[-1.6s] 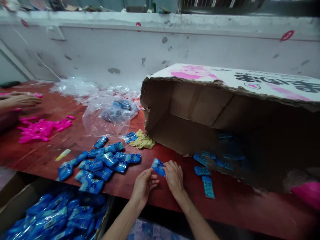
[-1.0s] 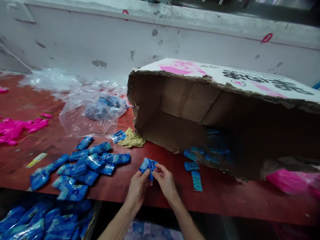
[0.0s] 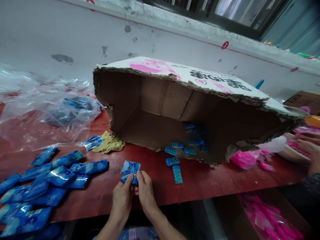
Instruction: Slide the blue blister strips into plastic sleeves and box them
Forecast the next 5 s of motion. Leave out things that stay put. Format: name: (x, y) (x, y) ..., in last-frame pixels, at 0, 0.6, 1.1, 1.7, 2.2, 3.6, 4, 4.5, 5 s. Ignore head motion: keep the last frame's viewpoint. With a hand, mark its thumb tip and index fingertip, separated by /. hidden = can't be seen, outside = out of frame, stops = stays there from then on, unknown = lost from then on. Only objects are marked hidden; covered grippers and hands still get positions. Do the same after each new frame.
blue blister strip: (177, 174) (176, 169) (155, 171) (146, 179) (142, 183) (135, 185) (136, 185) (135, 187) (136, 189)
blue plastic sleeve: (130, 179) (133, 182) (131, 181) (129, 182) (130, 183) (134, 183) (134, 183) (132, 185) (134, 187)
left hand: (136, 175)/(133, 179) (130, 179)/(130, 185) (129, 179)/(130, 184) (129, 178)/(130, 184) (130, 178)/(131, 181) (134, 182)/(140, 180) (136, 181)/(140, 178) (136, 180)/(138, 181) (134, 186)/(140, 181)
right hand: (137, 171)/(136, 179) (172, 172)/(176, 165) (156, 172)/(158, 161) (148, 183)/(151, 169) (143, 190)/(147, 177) (140, 194)/(142, 171) (142, 189)/(141, 173) (139, 193)/(142, 174) (136, 203)/(143, 172)

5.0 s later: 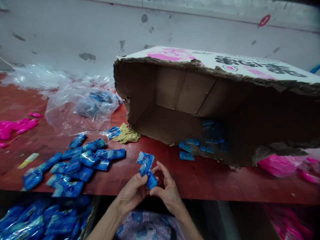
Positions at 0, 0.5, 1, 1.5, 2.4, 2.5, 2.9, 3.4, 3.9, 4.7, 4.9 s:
blue blister strip: (150, 179) (152, 179) (150, 177) (106, 156) hidden hidden hidden hidden hidden hidden hidden
blue plastic sleeve: (149, 176) (150, 176) (148, 175) (106, 156) hidden hidden hidden hidden hidden hidden hidden
left hand: (149, 176)/(154, 171) (152, 175)/(156, 172) (151, 175)/(155, 171) (118, 158)/(116, 161) (113, 158)/(115, 153) (116, 159)/(115, 152) (144, 161)/(141, 160) (138, 162)/(136, 162) (138, 163)/(137, 164) (144, 160)/(143, 163) (144, 161)/(144, 162)
right hand: (150, 191)/(157, 164) (151, 191)/(155, 164) (156, 182)/(157, 162) (148, 172)/(147, 161) (149, 159)/(148, 157) (149, 158)/(148, 158) (150, 161)/(148, 160) (152, 159)/(148, 160) (149, 157)/(147, 157) (147, 158)/(145, 156) (146, 157)/(145, 152)

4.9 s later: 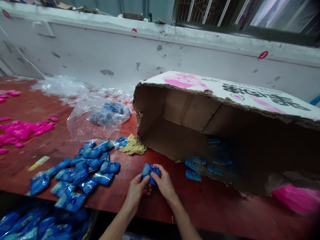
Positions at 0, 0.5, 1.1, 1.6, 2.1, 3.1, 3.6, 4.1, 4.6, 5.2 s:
blue blister strip: (193, 175) (193, 175) (193, 175) (193, 175) (193, 175) (193, 175) (178, 172) (167, 180) (166, 183) (164, 188)
blue plastic sleeve: (154, 174) (152, 173) (159, 168) (155, 174) (152, 175) (153, 178) (152, 179) (151, 179) (150, 181) (149, 182)
left hand: (151, 175)/(149, 177) (144, 176)/(140, 181) (143, 157)/(138, 148) (156, 176)/(155, 177) unknown
right hand: (153, 172)/(152, 166) (158, 169)/(155, 171) (160, 168)/(160, 173) (158, 173)/(157, 177) (156, 175)/(153, 179) (182, 175)/(179, 170) (181, 174)/(176, 172) (172, 179)/(171, 168) (171, 186)/(174, 176) (166, 199)/(173, 188)

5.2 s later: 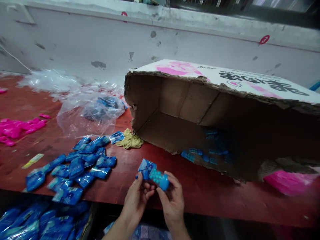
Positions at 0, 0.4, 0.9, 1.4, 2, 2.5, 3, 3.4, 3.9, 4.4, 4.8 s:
blue blister strip: (159, 179) (158, 182) (157, 181) (152, 187) (155, 189) (158, 184) hidden hidden hidden hidden hidden
blue plastic sleeve: (145, 174) (145, 174) (146, 174) (147, 178) (152, 185) (154, 183) (95, 158) hidden hidden hidden hidden
blue plastic sleeve: hidden hidden hidden hidden (149, 167) (149, 167) (148, 168) (140, 170) (147, 168) (148, 167) (148, 173)
left hand: (143, 175)/(145, 180) (143, 172)/(144, 174) (146, 171)/(146, 174) (148, 175)/(152, 174) (154, 191)/(162, 187) (156, 185)/(161, 184) (86, 162)/(106, 154) (129, 171)/(131, 167) (130, 172)/(131, 170) (146, 171)/(142, 169) (147, 168)/(147, 172)
right hand: (162, 190)/(168, 179) (159, 193)/(166, 182) (157, 192)/(162, 182) (154, 195)/(159, 178) (157, 205)/(160, 172) (162, 193)/(161, 171) (153, 176)/(152, 166) (136, 159)/(138, 146) (151, 172)/(150, 168) (153, 172)/(150, 171) (154, 165)/(151, 166)

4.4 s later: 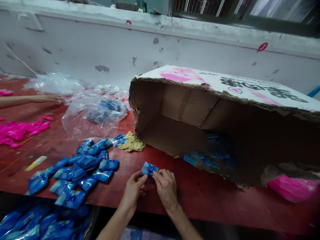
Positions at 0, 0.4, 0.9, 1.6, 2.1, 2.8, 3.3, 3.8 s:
blue blister strip: (190, 160) (190, 160) (190, 160) (190, 160) (190, 160) (185, 158) (174, 176) (173, 180)
blue plastic sleeve: (150, 170) (150, 176) (144, 176) (155, 172) (160, 171) (156, 176) (155, 178) (156, 179)
left hand: (149, 174)/(145, 172) (150, 171)/(149, 176) (144, 170)/(142, 173) (156, 169)/(153, 170) (165, 169)/(161, 173) (154, 175)/(152, 183) stops
right hand: (156, 175)/(153, 174) (156, 168)/(153, 169) (159, 167)/(161, 160) (160, 170)/(159, 168) (165, 171)/(164, 178) (186, 162)/(186, 152) (178, 177)/(177, 163) (172, 183)/(177, 169)

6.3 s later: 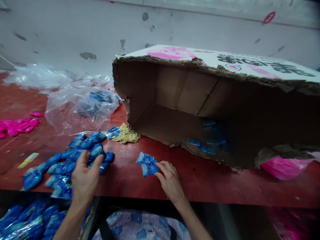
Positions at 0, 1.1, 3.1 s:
left hand: (104, 155)/(93, 149) (149, 169)/(147, 170) unknown
right hand: (157, 173)/(153, 164) (151, 170)/(151, 167) (213, 126)/(211, 122)

